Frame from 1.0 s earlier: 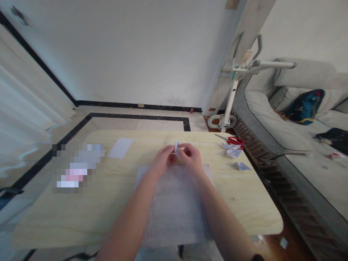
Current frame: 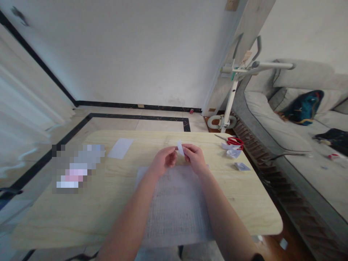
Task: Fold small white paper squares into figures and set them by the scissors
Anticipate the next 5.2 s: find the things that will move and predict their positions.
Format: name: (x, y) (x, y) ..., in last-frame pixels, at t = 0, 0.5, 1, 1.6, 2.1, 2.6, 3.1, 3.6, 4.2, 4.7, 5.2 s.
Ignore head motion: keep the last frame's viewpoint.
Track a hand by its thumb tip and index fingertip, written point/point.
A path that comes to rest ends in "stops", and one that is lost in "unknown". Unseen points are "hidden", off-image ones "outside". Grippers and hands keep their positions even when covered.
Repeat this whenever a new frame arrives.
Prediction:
small folded white paper piece: (181, 149) (181, 149) (184, 147) (182, 148) (173, 144) (166, 140) (165, 139) (168, 143) (172, 143) (177, 146) (179, 149)
left hand: (175, 149)/(179, 150) (174, 149)/(179, 149) (180, 154)/(183, 148) (181, 152)/(182, 148) (167, 144)/(171, 147) (160, 144)/(161, 147) (156, 142)/(163, 140) (162, 143)/(165, 146) (173, 145)/(170, 149) (175, 147)/(176, 150) (178, 149)/(179, 148)
right hand: (182, 148)/(179, 147) (183, 147)/(180, 148) (185, 145)/(183, 148) (183, 146)/(182, 150) (188, 144)/(183, 145) (187, 145)/(184, 147) (188, 145)/(184, 148) (187, 146)/(184, 147) (181, 149)/(180, 146) stops

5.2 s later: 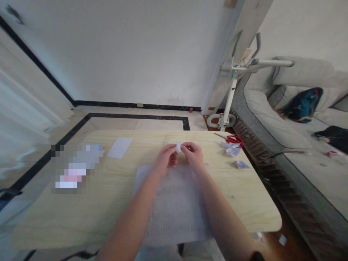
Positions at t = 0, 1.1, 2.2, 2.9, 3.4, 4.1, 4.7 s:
small folded white paper piece: (178, 148) (180, 148) (173, 147) (173, 148) (175, 146) (182, 145) (221, 156)
left hand: (177, 148)/(179, 147) (178, 147)/(178, 148) (170, 144)/(176, 146) (171, 144)/(175, 147) (172, 145)/(174, 147) (175, 148)/(177, 147) (175, 148)/(176, 148)
right hand: (182, 146)/(182, 147) (182, 147)/(179, 147) (179, 149)/(178, 142) (179, 149)/(177, 146) (178, 150)/(177, 145) (183, 144)/(182, 144) (223, 157)/(222, 156)

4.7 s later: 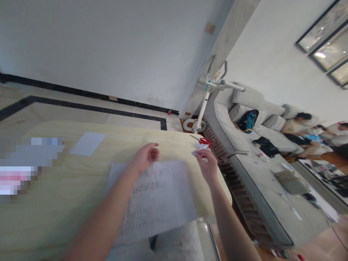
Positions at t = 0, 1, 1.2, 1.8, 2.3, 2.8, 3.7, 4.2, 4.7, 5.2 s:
small folded white paper piece: (195, 154) (209, 161) (209, 161) (209, 159) (211, 159) (210, 159) (208, 160) (202, 156) (176, 150) (164, 145)
folded white paper figure: (209, 161) (209, 161) (209, 161) (209, 161) (209, 161) (209, 161) (206, 163) (198, 158) (171, 151) (160, 145)
left hand: (156, 145)/(158, 146) (158, 146)/(159, 147) (158, 146)/(160, 147) (158, 146)/(160, 148) (158, 146)/(159, 147) (158, 146)/(159, 147) (159, 147)/(160, 148) (163, 149)/(164, 150) (165, 149)/(167, 146) (161, 146)/(162, 146)
right hand: (197, 154)/(197, 153) (212, 161)/(211, 162) (212, 160)/(212, 161) (212, 159)/(212, 160) (214, 158)/(214, 159) (213, 158)/(214, 159) (209, 164)/(208, 163) (203, 158)/(200, 156) (176, 151)/(175, 148) (167, 146)/(168, 146)

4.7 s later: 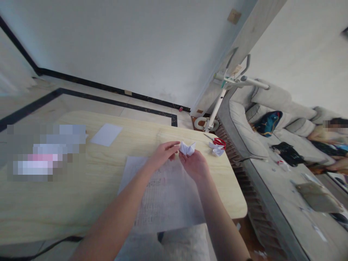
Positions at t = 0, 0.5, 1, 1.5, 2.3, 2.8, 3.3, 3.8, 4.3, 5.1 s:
small folded white paper piece: (190, 149) (178, 143) (182, 140) (182, 142) (178, 145) stops
folded white paper figure: (185, 149) (175, 142) (172, 143) (175, 144) (174, 148) (172, 147) stops
left hand: (179, 147)/(181, 144) (176, 143)/(176, 143) (171, 139)/(171, 143) (176, 144)/(177, 142) (176, 142)/(176, 147) (174, 141)/(175, 145) (174, 142)/(175, 146) (177, 145)/(176, 143) (178, 150)/(178, 143) (175, 147)/(174, 145)
right hand: (191, 150)/(189, 147) (182, 143)/(182, 144) (184, 142)/(184, 141) (182, 144)/(183, 140) (183, 145)/(180, 143) (178, 149)/(178, 142) (179, 150)/(177, 142) (182, 150)/(180, 141) stops

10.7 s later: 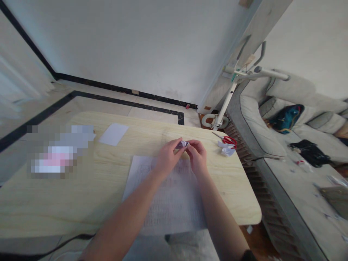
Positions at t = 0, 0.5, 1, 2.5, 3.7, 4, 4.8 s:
left hand: (186, 148)/(185, 139) (185, 150)/(185, 139) (187, 151)/(187, 142) (183, 145)/(185, 143) (185, 147)/(187, 141) (185, 148)/(187, 142) (185, 147)/(188, 145)

